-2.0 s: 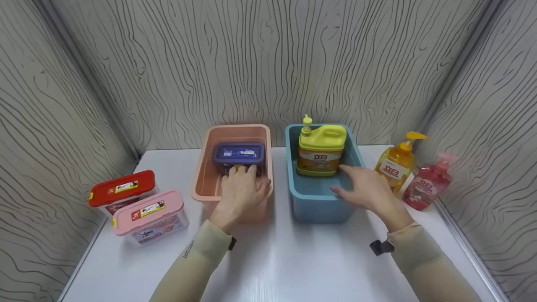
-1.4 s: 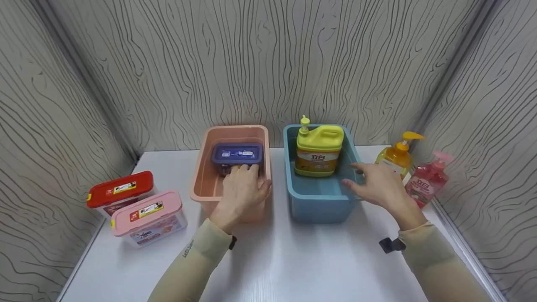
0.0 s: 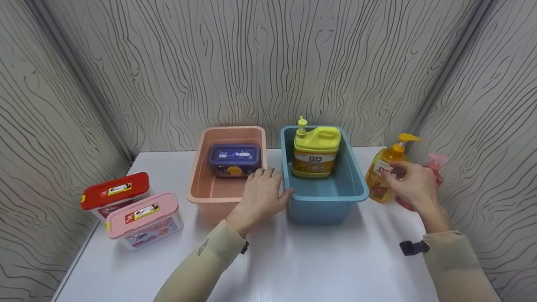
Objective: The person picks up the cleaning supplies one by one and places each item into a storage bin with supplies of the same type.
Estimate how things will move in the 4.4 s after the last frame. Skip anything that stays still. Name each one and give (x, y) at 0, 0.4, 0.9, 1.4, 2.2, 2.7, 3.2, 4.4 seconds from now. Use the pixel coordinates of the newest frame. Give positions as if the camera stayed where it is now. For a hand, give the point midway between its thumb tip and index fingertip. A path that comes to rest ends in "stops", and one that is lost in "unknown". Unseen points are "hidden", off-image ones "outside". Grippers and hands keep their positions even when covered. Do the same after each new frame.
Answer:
right hand: (393, 176) (403, 175) (409, 170) (407, 162) (404, 156) stops

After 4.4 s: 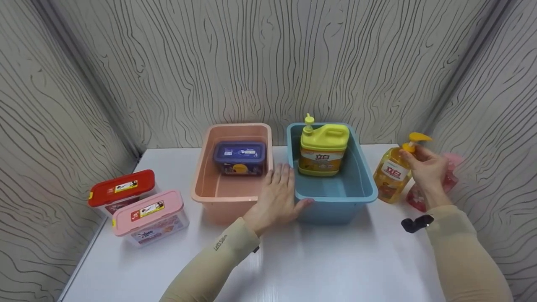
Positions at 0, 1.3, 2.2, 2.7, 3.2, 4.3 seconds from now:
orange dish soap pump bottle: (394, 170) (397, 163) (401, 151) (400, 143) (398, 137) (387, 132)
right hand: (413, 153) (418, 141) (423, 128) (423, 118) (418, 111) (408, 103)

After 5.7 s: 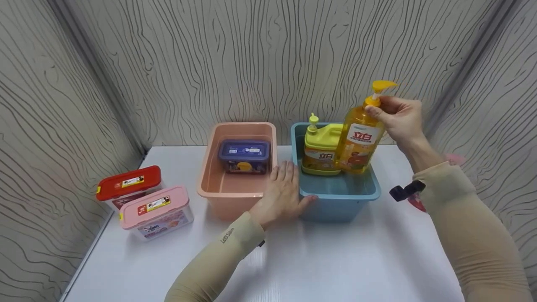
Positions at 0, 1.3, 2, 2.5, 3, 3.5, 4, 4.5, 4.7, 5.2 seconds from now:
orange dish soap pump bottle: (362, 137) (333, 149) (321, 154) (317, 159) (315, 162) (314, 164) stops
right hand: (374, 109) (341, 125) (330, 132) (325, 137) (321, 142) (320, 145) (319, 148) (322, 149) stops

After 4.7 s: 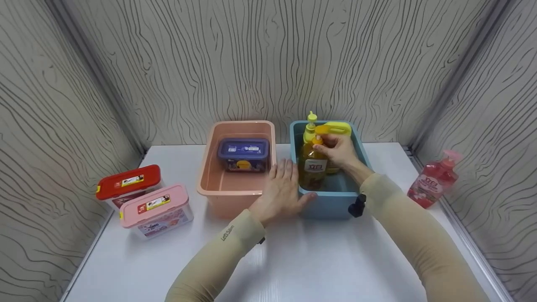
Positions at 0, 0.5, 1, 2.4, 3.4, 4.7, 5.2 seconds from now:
right hand: (321, 148) (322, 149) (327, 149) (349, 165) (369, 167) (392, 177) (405, 180)

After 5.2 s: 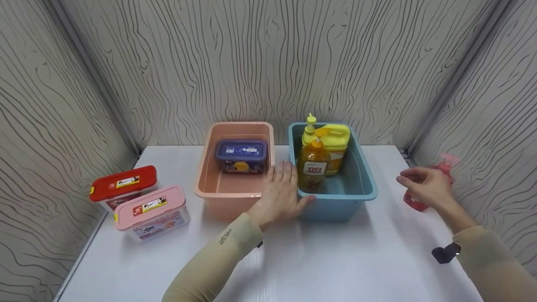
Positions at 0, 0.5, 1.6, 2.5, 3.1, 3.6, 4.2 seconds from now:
pink dish soap pump bottle: (417, 199) (417, 199) (417, 199) (417, 199) (426, 183) (431, 183) (431, 182)
right hand: (403, 183) (420, 186) (452, 181) (455, 175) (450, 173) stops

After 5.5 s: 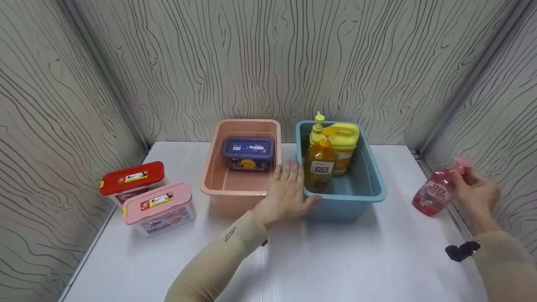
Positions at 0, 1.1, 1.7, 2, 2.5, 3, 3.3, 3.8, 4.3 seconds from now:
pink dish soap pump bottle: (437, 190) (433, 185) (430, 181) (427, 177) (425, 172) (421, 167) (419, 161) (414, 152) (407, 146)
right hand: (462, 176) (463, 170) (458, 164) (455, 159) (450, 154) (445, 146) (443, 140) (437, 132) (430, 125)

